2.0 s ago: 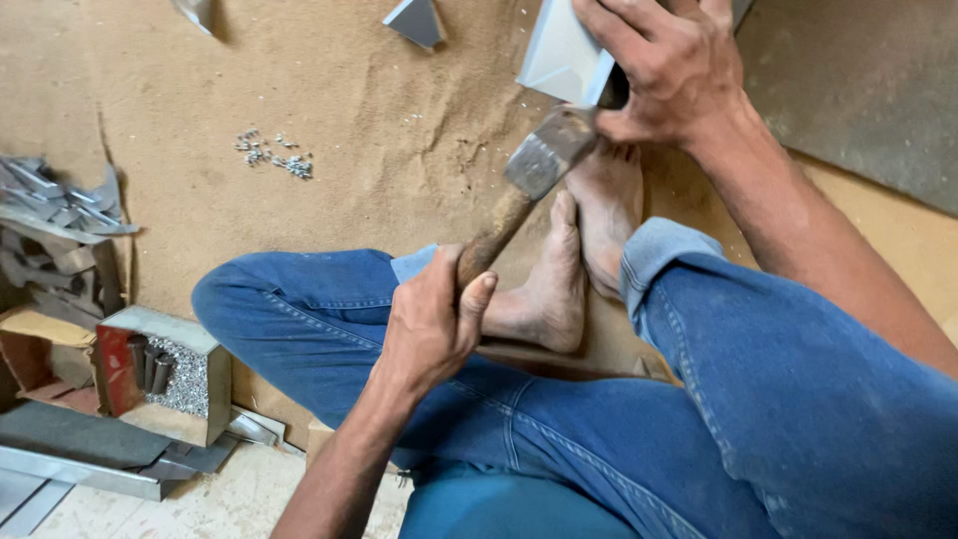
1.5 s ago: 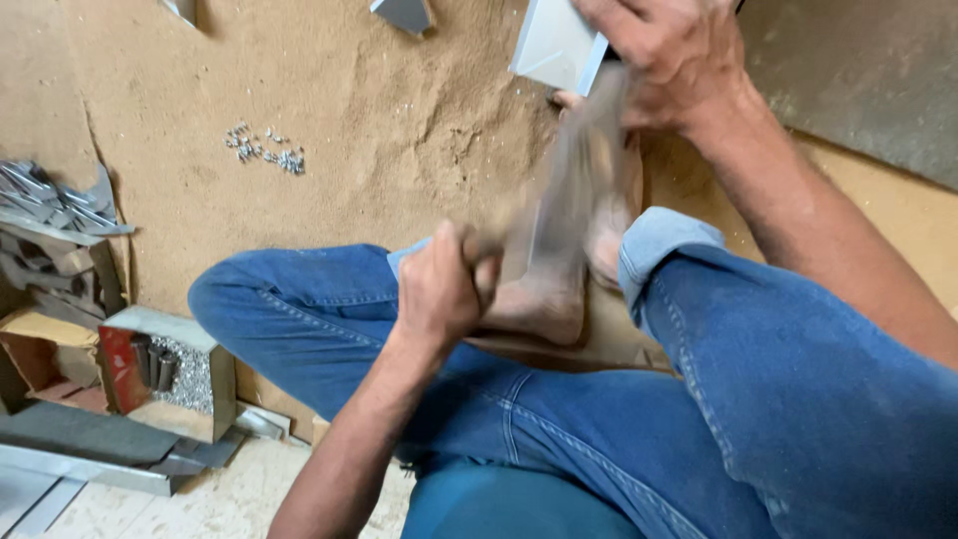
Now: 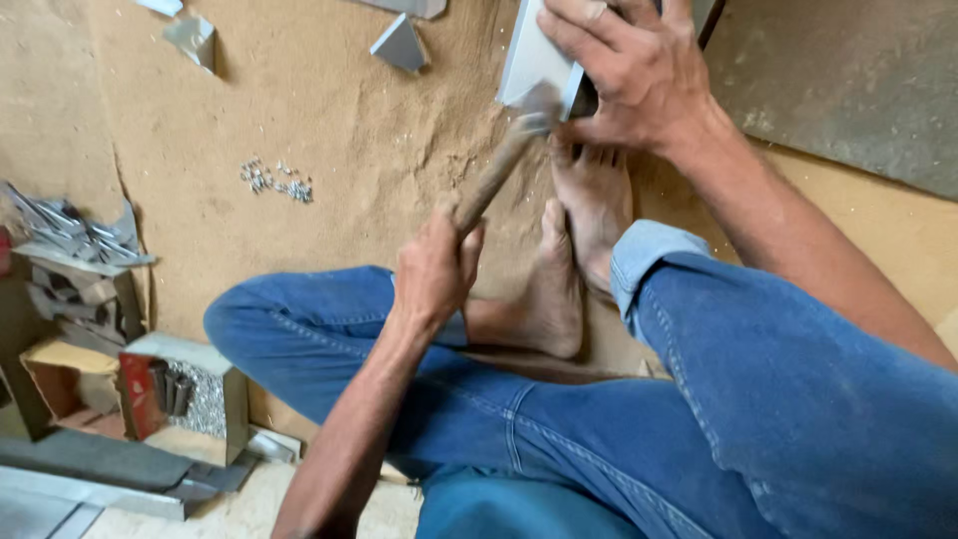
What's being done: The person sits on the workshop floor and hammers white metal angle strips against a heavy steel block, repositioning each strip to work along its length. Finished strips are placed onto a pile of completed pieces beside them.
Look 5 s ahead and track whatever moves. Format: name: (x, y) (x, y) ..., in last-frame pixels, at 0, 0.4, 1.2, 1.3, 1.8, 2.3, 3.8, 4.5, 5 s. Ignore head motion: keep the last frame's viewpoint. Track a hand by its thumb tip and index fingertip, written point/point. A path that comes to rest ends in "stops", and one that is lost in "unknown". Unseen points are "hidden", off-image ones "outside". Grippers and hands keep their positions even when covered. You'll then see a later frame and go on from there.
wooden-handled hammer: (491, 180) (483, 211) (553, 161) (548, 145) (462, 252) (449, 284) stops
white metal angle strip: (539, 60) (552, 38) (663, 33) (677, 32) (743, 29) outside outside (754, 20) (753, 15)
small folded metal corner piece: (193, 40) (193, 40) (193, 40) (193, 40) (193, 40) (193, 38) (541, 191) (462, 23) (481, 32)
left hand: (499, 216)/(474, 217) (467, 258)/(445, 237) (565, 197)/(527, 179) (565, 182)/(524, 168) (474, 264)/(457, 263) (206, 30)/(201, 30) (582, 203)/(564, 137) (483, 59)/outside (505, 61)/outside

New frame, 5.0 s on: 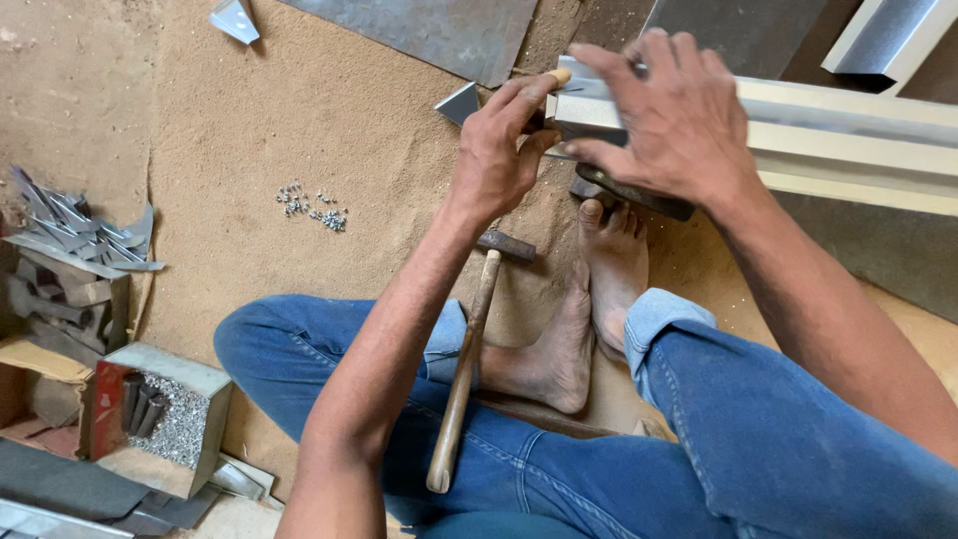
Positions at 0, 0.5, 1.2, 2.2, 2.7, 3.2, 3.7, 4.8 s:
wooden-handled hammer: (473, 329) (473, 318) (474, 143) (456, 111) (460, 131) (475, 170) (457, 329) (457, 329)
white metal angle strip: (786, 138) (789, 133) (803, 136) (801, 135) (804, 133) (828, 128) (702, 53) (767, 146)
small folded metal corner piece: (548, 111) (548, 69) hidden hidden hidden hidden hidden hidden
left hand: (551, 134)/(553, 76) (492, 310)/(482, 310) (475, 180)/(460, 149) (462, 155)/(456, 118) (466, 158)/(486, 138) (473, 193)/(491, 175) (326, 210)/(310, 189) (479, 233)/(474, 202)
right hand: (575, 162)/(589, 64) (532, 109)/(557, 49) (524, 103)/(548, 32) (535, 103)/(561, 50) (541, 112)/(563, 51) (552, 104)/(575, 45) (626, 149)/(598, 73) (688, 191)/(770, 136)

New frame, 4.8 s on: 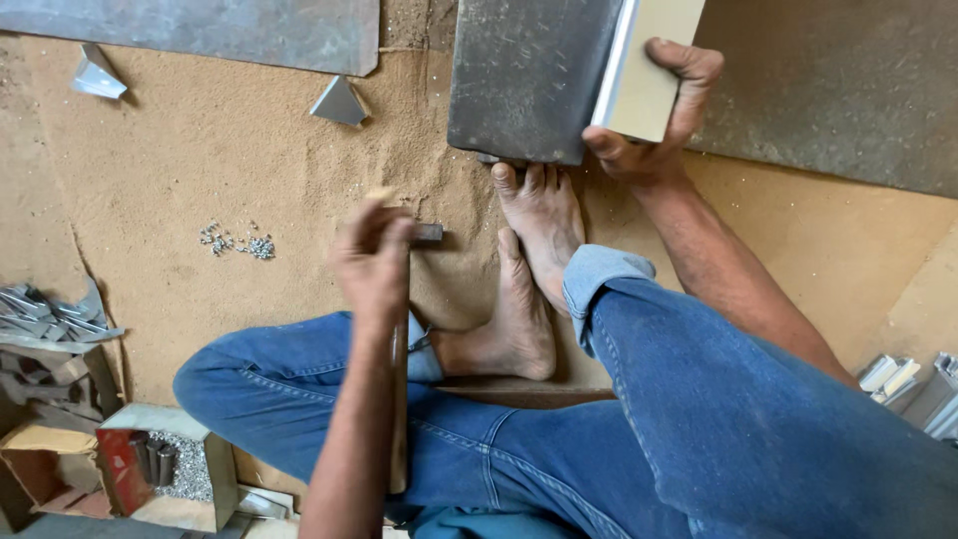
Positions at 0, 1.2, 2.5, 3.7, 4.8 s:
wooden-handled hammer: (401, 322) (499, 285) (485, 226) (413, 296) (413, 296)
white metal angle strip: (647, 63) (584, 80) (582, 77) (578, 44) (567, 53)
left hand: (403, 225)/(386, 197) (482, 340)/(464, 308) (482, 266)/(457, 260) (263, 216)/(246, 199) (573, 120)/(522, 55)
right hand: (585, 131)/(658, 49) (526, 167)/(573, 111) (532, 178)/(551, 94) (566, 128)/(563, 80) unknown

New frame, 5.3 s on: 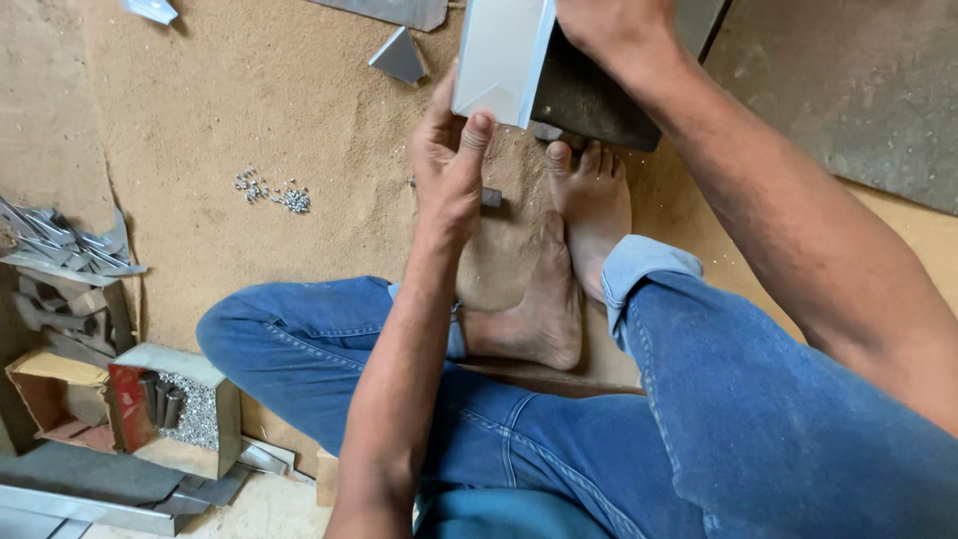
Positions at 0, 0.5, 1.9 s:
wooden-handled hammer: (488, 199) (488, 199) (482, 282)
white metal angle strip: (503, 60) (560, 65) (547, 71)
left hand: (491, 116)/(468, 63) (540, 131)/(531, 87) (491, 317)/(475, 303)

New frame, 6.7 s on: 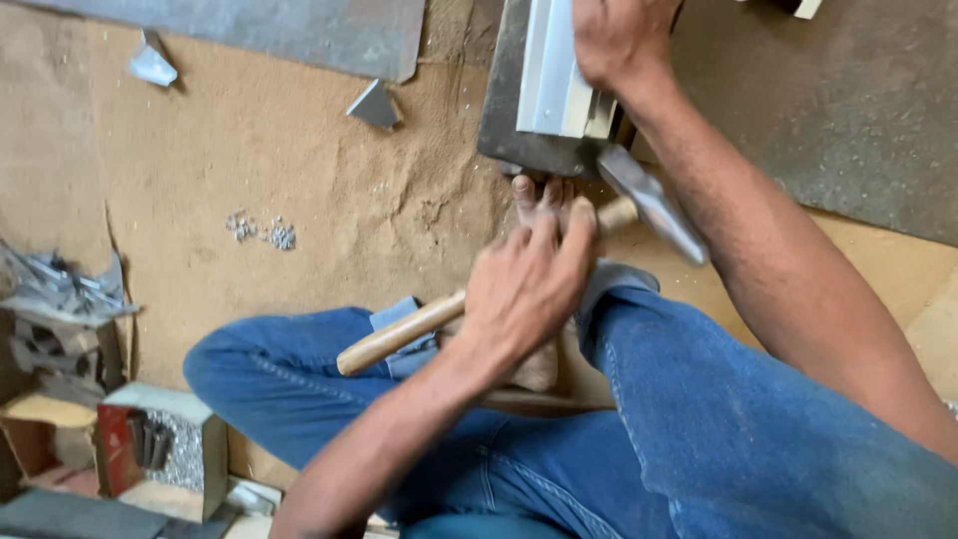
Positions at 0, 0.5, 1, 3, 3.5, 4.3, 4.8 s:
wooden-handled hammer: (539, 255) (505, 234) (398, 243) hidden (421, 299) (376, 315) (376, 315)
white metal angle strip: hidden hidden (556, 53) outside outside hidden hidden
white metal angle strip: (801, 7) (801, 7) (801, 7) (801, 7) (801, 7) (803, 29) (783, 104)
left hand: (594, 239)/(580, 202) (568, 222)/(552, 177) (405, 232)/(403, 215) (385, 228)/(388, 233) (389, 296)/(390, 293) (382, 195)/(371, 153) (354, 125)/(386, 81)

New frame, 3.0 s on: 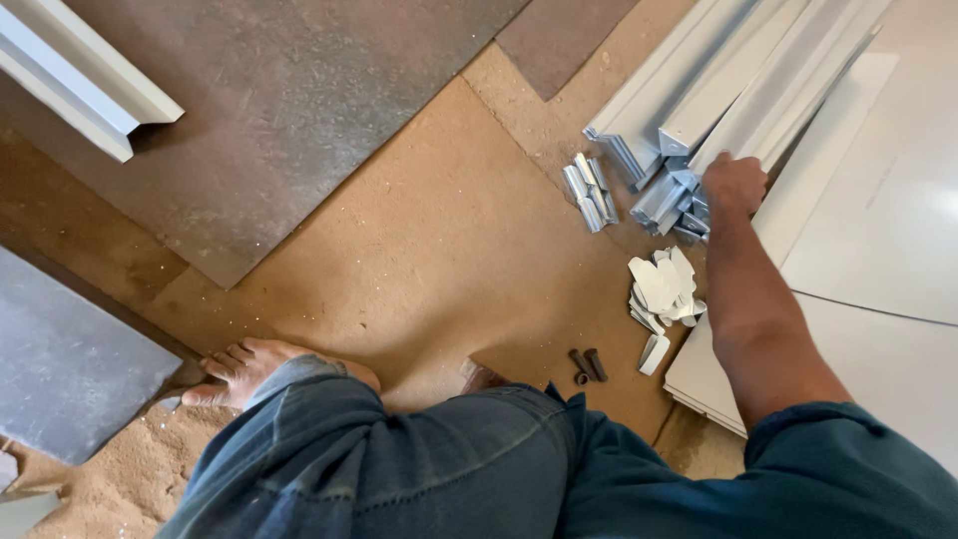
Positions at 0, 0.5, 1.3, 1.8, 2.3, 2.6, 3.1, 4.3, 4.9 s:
white metal angle strip: (771, 97) (677, 195) hidden hidden hidden hidden hidden hidden hidden
white metal angle strip: (75, 78) (75, 78) (161, 139) (203, 188) (87, 277) (87, 277) (87, 277) (108, 310) (99, 303)
small folded metal corner piece: (20, 514) (20, 514) (20, 514) (10, 509) outside (93, 452) (113, 453) (23, 452) hidden
left hand: (217, 514)/(231, 508) outside (141, 530)/(84, 526) (59, 522)/(35, 469) (86, 491)/outside (194, 435)/(115, 444) (206, 426)/(116, 437) (184, 462)/(138, 474) outside
right hand: (723, 149)/(742, 167) (357, 33)/(355, 0) (167, 131)/(161, 121) (204, 261)/(215, 263) (183, 381)/(198, 359) (149, 453)/(161, 440) (189, 443)/(189, 428) (79, 455)/(11, 414) (59, 444)/(5, 389)

